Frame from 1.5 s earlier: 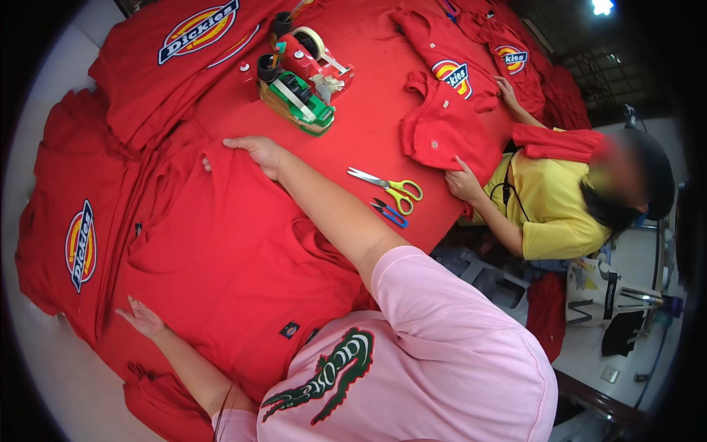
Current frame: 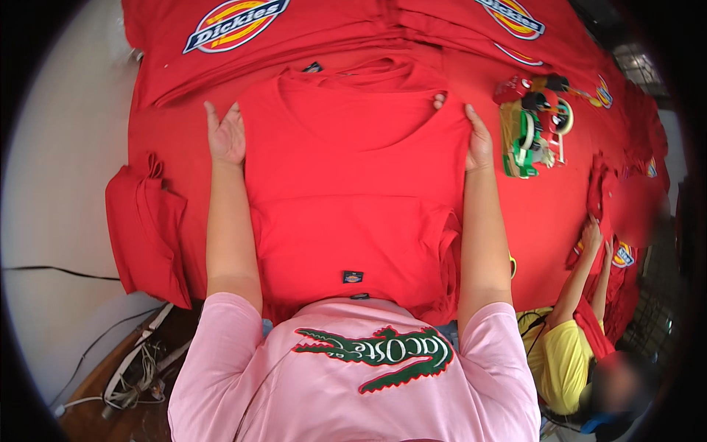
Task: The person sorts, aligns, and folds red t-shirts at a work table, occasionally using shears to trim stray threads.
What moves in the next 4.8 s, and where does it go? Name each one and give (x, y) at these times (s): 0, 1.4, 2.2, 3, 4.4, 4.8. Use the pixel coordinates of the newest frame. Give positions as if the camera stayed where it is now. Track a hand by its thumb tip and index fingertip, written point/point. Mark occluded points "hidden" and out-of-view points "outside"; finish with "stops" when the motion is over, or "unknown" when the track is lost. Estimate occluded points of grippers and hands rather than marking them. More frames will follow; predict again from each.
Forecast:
red sleeveless shirt: (353, 160) (350, 163) (353, 221) (352, 229) (358, 247) (358, 247)
red sleeveless shirt: hidden hidden (359, 128) (359, 128) (364, 159) (363, 164)
left hand: (205, 104)/(247, 94) (207, 101)/(251, 91) (258, 272)/(260, 252) (257, 270)/(254, 252) (295, 101)/(290, 102) (287, 97)/(287, 101)
right hand: (468, 105)/(443, 97) (474, 107)/(450, 96) (472, 259)/(468, 260) (461, 260)/(462, 273) (470, 120)/(476, 123) (445, 116)/(471, 117)

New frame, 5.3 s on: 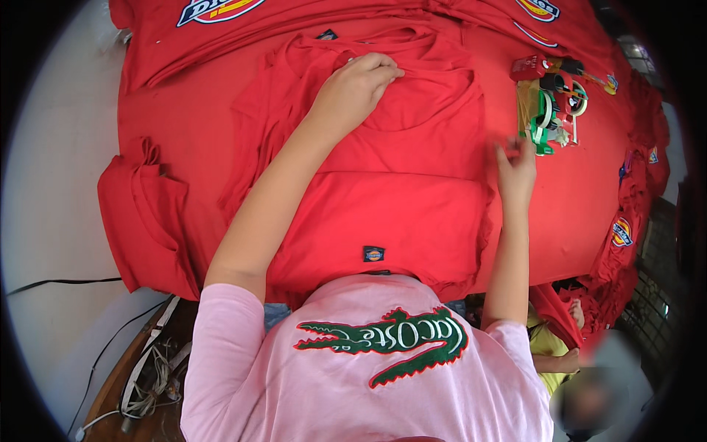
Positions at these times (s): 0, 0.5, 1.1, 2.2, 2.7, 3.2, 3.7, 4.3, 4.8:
red sleeveless shirt: (392, 138) (398, 125) (383, 136) (372, 134) (383, 141) (395, 157) (379, 228) (387, 218) (380, 226)
blue thread snips: hidden (500, 234) (455, 110) (500, 86) (527, 91) (513, 189) (484, 273) (491, 256) (491, 256)
left hand: (387, 82)/(400, 72) (373, 51)/(374, 49) (384, 69)/(386, 60) (233, 44)/(225, 44) (280, 55)/(275, 68) (238, 114)/(231, 141) (290, 277)/(282, 278) (315, 257)/(302, 229) (283, 264)/(278, 257)
right hand: (498, 144)/(511, 141) (496, 238)/(503, 239) (460, 102)/(460, 96) (479, 72)/(493, 79) (513, 88)/(506, 89) (551, 132)/(537, 130) (468, 275)/(476, 273) (470, 255)/(480, 253) (469, 258)/(480, 256)

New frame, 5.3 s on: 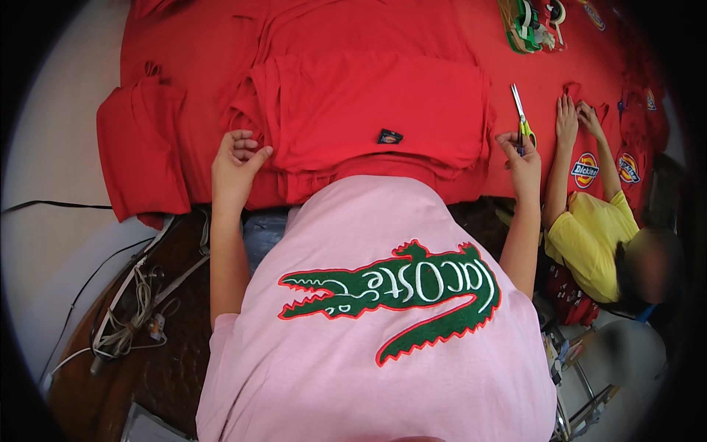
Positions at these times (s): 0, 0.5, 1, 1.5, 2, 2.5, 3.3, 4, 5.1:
red sleeveless shirt: (370, 27) (370, 27) (366, 14) (364, 8) (373, 8) (360, 111) (378, 106) (367, 104) (367, 104)
blue thread snips: (520, 144) (469, 13) outside outside (575, 52) (468, 181) (491, 160) (482, 17) outside
left hand: (267, 149)/(252, 136) (298, 21)/(292, 10) outside outside outside (256, 174)/(265, 168) (296, 152)/(294, 139) (277, 9)/(265, 8) outside
right hand: (503, 138)/(502, 138) (456, 9)/(459, 1) outside outside (550, 37)/(557, 42) (467, 176)/(465, 160) (487, 140)/(486, 153) (463, 5)/(462, 6) outside

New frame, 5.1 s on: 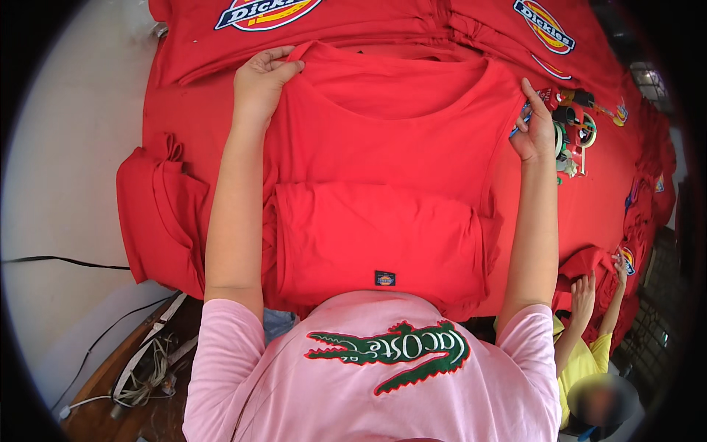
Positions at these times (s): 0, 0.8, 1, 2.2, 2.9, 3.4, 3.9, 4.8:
red sleeveless shirt: (392, 141) (395, 146) (394, 154) (377, 239) (377, 239) (377, 239) (377, 239) hidden
red sleeveless shirt: hidden hidden hidden (385, 135) (375, 131) (378, 135) (385, 145) (364, 248)
blue thread snips: (520, 124) (532, 149) (549, 196) (529, 264) (484, 78) (501, 90) (545, 122) (520, 254)
left hand: (302, 61)/(296, 50) (280, 61)/(274, 65) (277, 128)/(250, 111) (267, 250)/(258, 235) (293, 86)/(273, 57) (272, 50)/(269, 54) (236, 44)/(237, 53) (260, 258)/(263, 244)
right hand: (525, 83)/(524, 89) (542, 101)/(542, 113) (563, 157)/(560, 168) (513, 258)/(512, 253) (459, 70)/(472, 71) (490, 48)/(496, 59) (556, 77)/(555, 87) (500, 262)/(502, 254)

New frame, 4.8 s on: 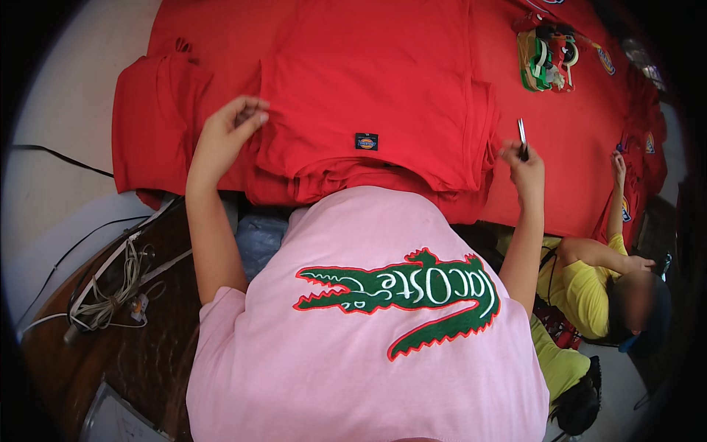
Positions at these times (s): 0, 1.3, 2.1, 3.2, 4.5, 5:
red sleeveless shirt: hidden hidden (383, 19) (411, 28) (379, 110) (372, 114)
blue thread snips: (523, 144) (449, 125) (489, 22) (511, 49) (502, 171) (499, 165)
left hand: (261, 119)/(265, 107) (302, 97)/(304, 78) (309, 12)/(293, 12) (349, 1)/(337, 12) (275, 153)/(268, 152) (258, 147)/(251, 150)
right hand: (504, 151)/(504, 145) (444, 116)/(443, 104) (471, 12)/(469, 16) (499, 16)/(503, 19) (484, 165)/(485, 164) (479, 163)/(488, 166)

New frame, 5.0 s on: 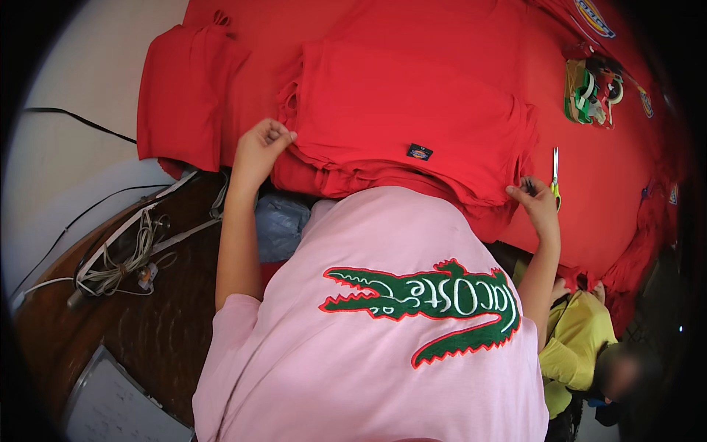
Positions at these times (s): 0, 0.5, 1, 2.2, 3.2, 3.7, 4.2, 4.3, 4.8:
red sleeveless shirt: (436, 33) (436, 33) (427, 57) (423, 117) (412, 115) (414, 111) (418, 109) stops
blue thread snips: (528, 189) (541, 75) (522, 34) (528, 216) (525, 201) (527, 201) (491, 155) (450, 161) (431, 156)
left hand: (290, 134)/(282, 136) (343, 16)/(338, 13) outside (317, 155)/(307, 117) (301, 136)/(290, 132) (300, 131)/(288, 127) (384, 143)/(396, 145) (398, 143)/(407, 147) (406, 152)/(411, 154)
right hand: (510, 183)/(517, 188) (526, 64)/(526, 62) (508, 9)/(515, 15) (515, 204)/(518, 196) (506, 195)/(512, 191) (507, 196)/(513, 188) (482, 168)/(486, 139) (441, 171)/(441, 149) (424, 166)/(427, 158)

